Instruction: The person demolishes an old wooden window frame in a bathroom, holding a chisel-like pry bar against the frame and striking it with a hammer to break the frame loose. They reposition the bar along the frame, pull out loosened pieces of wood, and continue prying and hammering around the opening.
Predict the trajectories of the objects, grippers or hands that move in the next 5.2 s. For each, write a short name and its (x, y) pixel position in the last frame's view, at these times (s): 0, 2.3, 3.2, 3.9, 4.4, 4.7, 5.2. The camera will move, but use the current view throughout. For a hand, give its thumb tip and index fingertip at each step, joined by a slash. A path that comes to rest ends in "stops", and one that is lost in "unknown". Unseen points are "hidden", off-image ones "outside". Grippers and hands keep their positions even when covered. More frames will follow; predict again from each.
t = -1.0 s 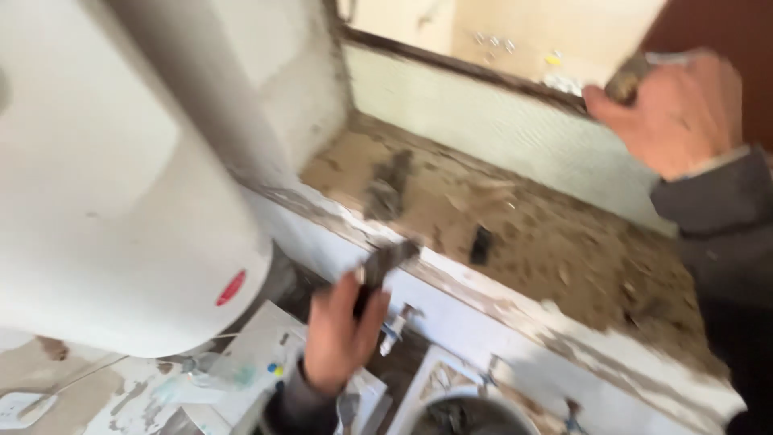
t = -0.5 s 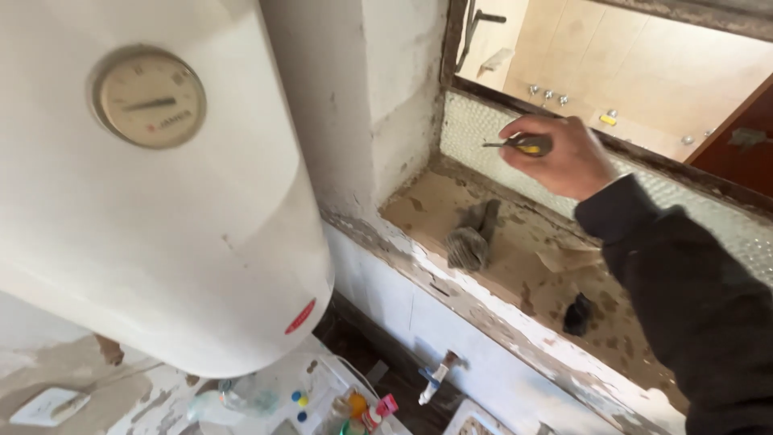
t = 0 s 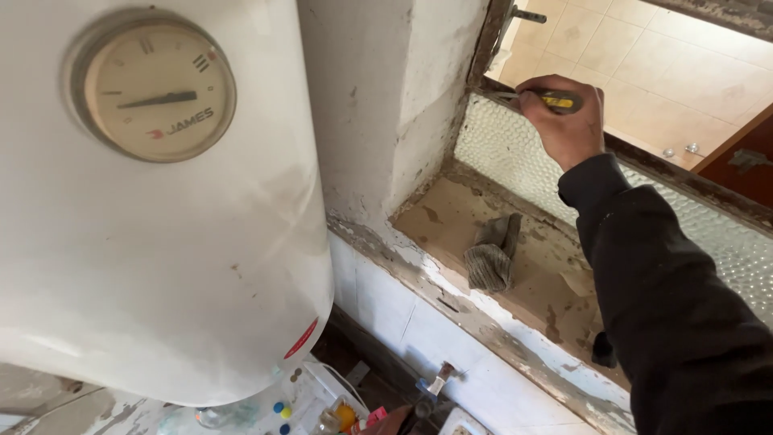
yellow-handled screwdriver: (541, 99) (539, 97) hidden (579, 55) (583, 56) (545, 59) (513, 75)
ball-peen hammer: hidden (631, 74) (732, 95) outside (386, 434) (436, 402) (583, 311)
right hand: (524, 98)/(519, 96) (513, 98)/(516, 88) (521, 141)/(525, 132) (542, 74)/(547, 69) (557, 46)/(540, 63) (514, 49)/(514, 60) (483, 66)/(482, 64)

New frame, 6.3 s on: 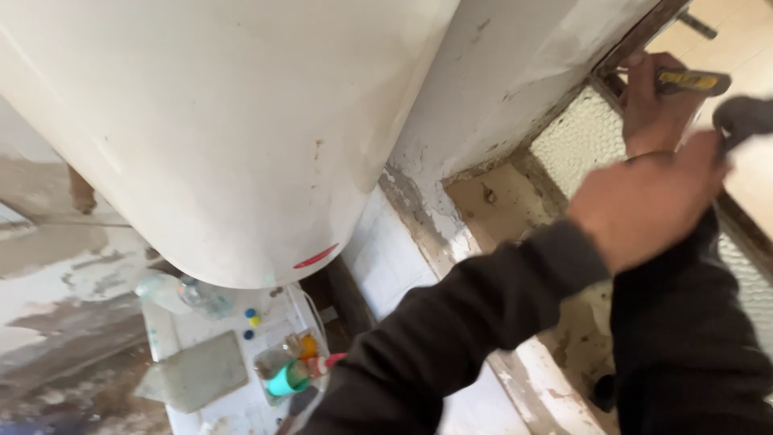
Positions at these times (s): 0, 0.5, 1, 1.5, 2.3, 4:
ball-peen hammer: (731, 130) (652, 107) (576, 84) (504, 62) (461, 118) (550, 155)
left hand: (724, 185)/(735, 149) (753, 233)/(765, 207) (713, 99)/(758, 51) (676, 145)/(701, 111) (438, 253)/(442, 235) (543, 178)/(531, 156)
right hand: (641, 55)/(636, 65) (627, 44)/(624, 55) (670, 106)/(660, 90) (683, 149)/(676, 135) (676, 217)/(675, 202) (642, 75)/(655, 56)

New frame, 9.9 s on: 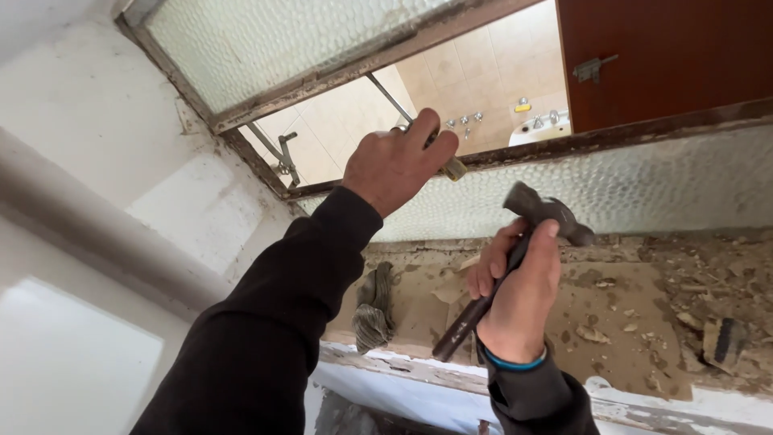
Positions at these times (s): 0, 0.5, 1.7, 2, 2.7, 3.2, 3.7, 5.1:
yellow-handled screwdriver: (417, 126) (394, 131) (382, 139) (387, 136) (392, 123) (395, 121) (394, 117) (380, 137)
ball-peen hammer: (512, 260) (514, 276) (467, 260) (453, 256) (431, 230) (446, 235) (472, 225) (440, 251)
left hand: (435, 150)/(436, 145) (411, 154)/(412, 146) (394, 157)/(393, 145) (406, 154)/(405, 143) (409, 142)/(414, 127) (408, 132)/(413, 115) (409, 127)/(410, 113) (396, 153)/(403, 139)
right hand: (563, 230)/(515, 240) (573, 253)/(515, 258) (519, 248)/(478, 245) (492, 238)/(454, 240) (468, 208)/(438, 223) (509, 204)/(470, 215) (512, 185)/(479, 203) (490, 231)/(449, 236)

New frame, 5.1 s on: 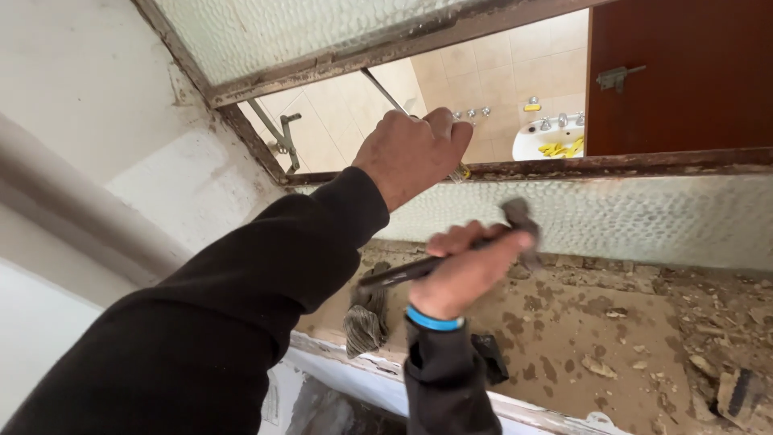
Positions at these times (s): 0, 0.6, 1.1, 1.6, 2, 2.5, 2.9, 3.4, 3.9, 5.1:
ball-peen hammer: (469, 249) (450, 246) (464, 252) (480, 264) (481, 264) (443, 234) (471, 245) (474, 244) (463, 260) (439, 242)
left hand: (430, 141)/(439, 126) (429, 141)/(442, 123) (420, 141)/(427, 134) (430, 137)/(434, 128) (425, 142)/(429, 132) (426, 136)/(429, 128) (426, 133)/(430, 125) (416, 133)/(420, 119) (422, 143)/(424, 141) (425, 141)/(422, 123)
right hand: (526, 233)/(480, 234) (507, 218)/(470, 230) (520, 237)/(480, 238) (544, 261)/(500, 250) (545, 265)/(503, 249) (497, 222)/(461, 225) (516, 229)/(477, 227) (526, 231)/(485, 233) (522, 255)/(480, 250) (490, 221)/(455, 232)

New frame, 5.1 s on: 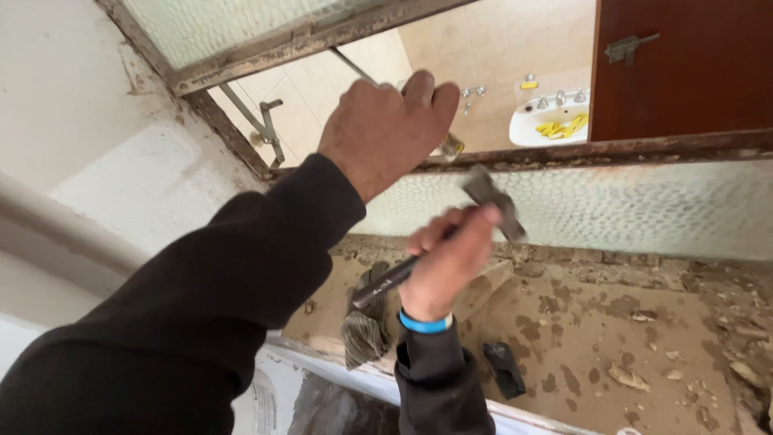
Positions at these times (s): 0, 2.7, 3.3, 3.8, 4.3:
yellow-handled screwdriver: (395, 100) (322, 172) (315, 183) (315, 177) (298, 173)
ball-peen hammer: (442, 240) hidden (302, 256) (333, 378) (294, 266)
right hand: (502, 216)/(460, 229) (310, 187)/(324, 182) (301, 197)/(315, 192) (297, 175)/(314, 179) (289, 189)/(292, 187)

